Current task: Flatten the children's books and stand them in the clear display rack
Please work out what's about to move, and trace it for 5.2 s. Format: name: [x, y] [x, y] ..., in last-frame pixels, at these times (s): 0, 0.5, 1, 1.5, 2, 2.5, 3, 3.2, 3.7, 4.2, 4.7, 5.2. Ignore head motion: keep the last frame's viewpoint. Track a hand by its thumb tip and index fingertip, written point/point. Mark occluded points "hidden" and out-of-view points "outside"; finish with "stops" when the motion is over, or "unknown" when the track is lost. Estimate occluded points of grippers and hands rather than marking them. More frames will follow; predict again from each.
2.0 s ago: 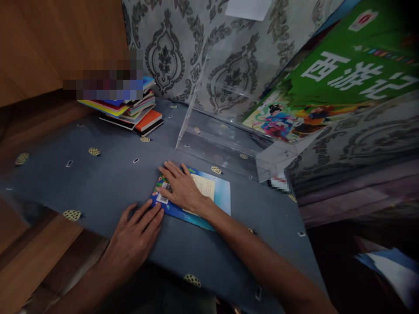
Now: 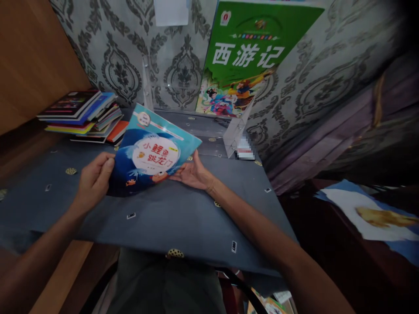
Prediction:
blue carp picture book: [152, 155] [159, 177] [162, 187] [162, 187] [163, 188] [162, 187] [162, 186] stops
left hand: [114, 159]/[119, 167] [138, 168]/[136, 177] [142, 167]/[142, 169] [145, 162]/[153, 160] [147, 161]/[154, 157] [147, 162]/[156, 157] [152, 159]/[156, 159] [151, 159]/[156, 159] [180, 161]/[186, 163] [185, 166]/[189, 161] [188, 178]/[189, 165] [187, 188]/[190, 180]
right hand: [173, 161]/[164, 172] [174, 191]/[171, 191] [175, 195]/[177, 196] [160, 170]/[157, 169] [148, 168]/[148, 160] [157, 171]/[160, 159] [179, 168]/[176, 162] [180, 167]/[179, 161] [193, 159]/[187, 153] [192, 161]/[185, 155] [192, 162]/[183, 155] [187, 165]/[181, 159]

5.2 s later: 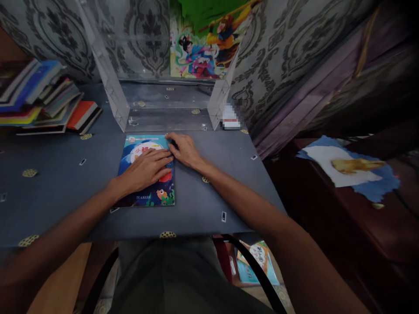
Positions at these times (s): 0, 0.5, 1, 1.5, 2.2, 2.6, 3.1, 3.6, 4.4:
blue carp picture book: [147, 169] [148, 170] [146, 169] [146, 170] [143, 174] [140, 174] [139, 177] [139, 173] [136, 171]
left hand: [172, 170]/[175, 160] [170, 178]/[176, 170] [170, 189]/[176, 181] [168, 206]/[178, 194] [162, 221]/[172, 210] [157, 232]/[167, 215] [126, 236]/[133, 213] [120, 231]/[128, 214] [102, 222]/[119, 213]
right hand: [170, 145]/[163, 139] [168, 152]/[162, 145] [168, 158]/[162, 148] [164, 166]/[160, 153] [162, 188]/[157, 168] [162, 201]/[154, 179] [163, 201]/[157, 182] [138, 225]/[128, 205] [150, 215]/[148, 187]

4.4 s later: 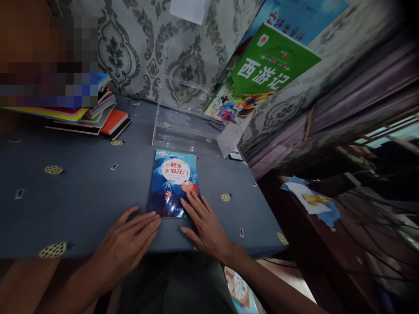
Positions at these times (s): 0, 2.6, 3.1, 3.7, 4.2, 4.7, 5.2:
blue carp picture book: [174, 183] [204, 172] [219, 165] [211, 163] [225, 148] [261, 105] [305, 77]
left hand: [151, 230]/[163, 223] [187, 141]/[184, 143] [203, 141]/[194, 145] [203, 153]/[189, 153] [226, 134]/[214, 125] [255, 98]/[231, 105] [284, 69]/[267, 69]
right hand: [179, 228]/[178, 200] [232, 155]/[217, 155] [252, 159]/[235, 150] [235, 164]/[227, 167] [246, 148]/[235, 149] [283, 115]/[270, 124] [341, 90]/[314, 83]

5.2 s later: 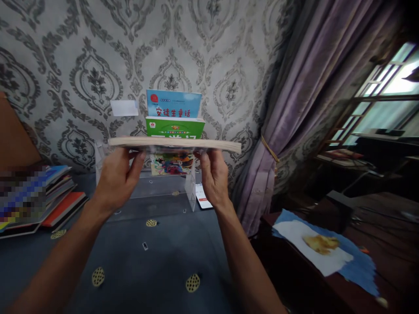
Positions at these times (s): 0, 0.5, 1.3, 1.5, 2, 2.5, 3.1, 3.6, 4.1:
blue carp picture book: [174, 149] [177, 140] [170, 134] [172, 134] [168, 133] [163, 134] [163, 136] [168, 136] [163, 138]
left hand: [144, 153]/[143, 151] [151, 147]/[149, 142] [151, 139]/[146, 134] [152, 139]/[151, 133] [151, 136]/[151, 130] [147, 138]/[148, 130] [147, 137]/[147, 134] [151, 136]/[148, 134] [147, 139]/[149, 135]
right hand: [203, 152]/[194, 146] [202, 145]/[194, 136] [194, 136]/[189, 140] [194, 138]/[188, 143] [189, 147]/[186, 146] [190, 153]/[190, 151] [191, 157]/[190, 153] [193, 148]/[191, 143] [194, 154]/[189, 148]

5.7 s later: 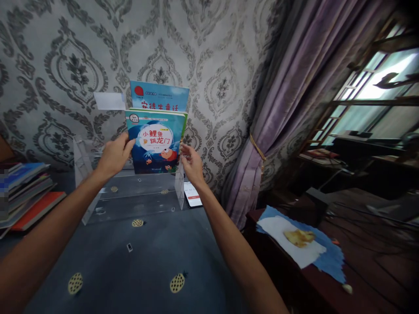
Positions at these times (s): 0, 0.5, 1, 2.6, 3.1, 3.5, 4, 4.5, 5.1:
left hand: [135, 142]/[133, 146] [135, 148]/[131, 150] [137, 150]/[134, 151] [134, 141]/[137, 143] [117, 169]/[125, 162] [101, 194]/[113, 188] [89, 194]/[99, 192] [61, 188]/[68, 182] outside
right hand: [181, 155]/[179, 145] [184, 160]/[178, 149] [182, 158]/[180, 146] [178, 147]/[180, 132] [163, 180]/[167, 163] [139, 227]/[130, 208] [134, 235]/[124, 220] [134, 232]/[126, 227] [133, 231]/[125, 228]

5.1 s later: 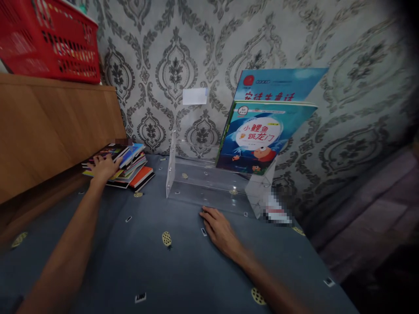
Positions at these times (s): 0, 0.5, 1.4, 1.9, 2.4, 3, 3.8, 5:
dark book with colorful cover pictures: [106, 155] [109, 154] [113, 150] [114, 155] [117, 150] [117, 152] [115, 155] [132, 173]
left hand: [121, 156]/[110, 156] [115, 165]/[112, 157] [101, 161]/[107, 154] [102, 169]/[108, 157] [116, 160]/[117, 155] [116, 161]/[118, 156] [118, 170]/[121, 160] [112, 188]/[131, 181]

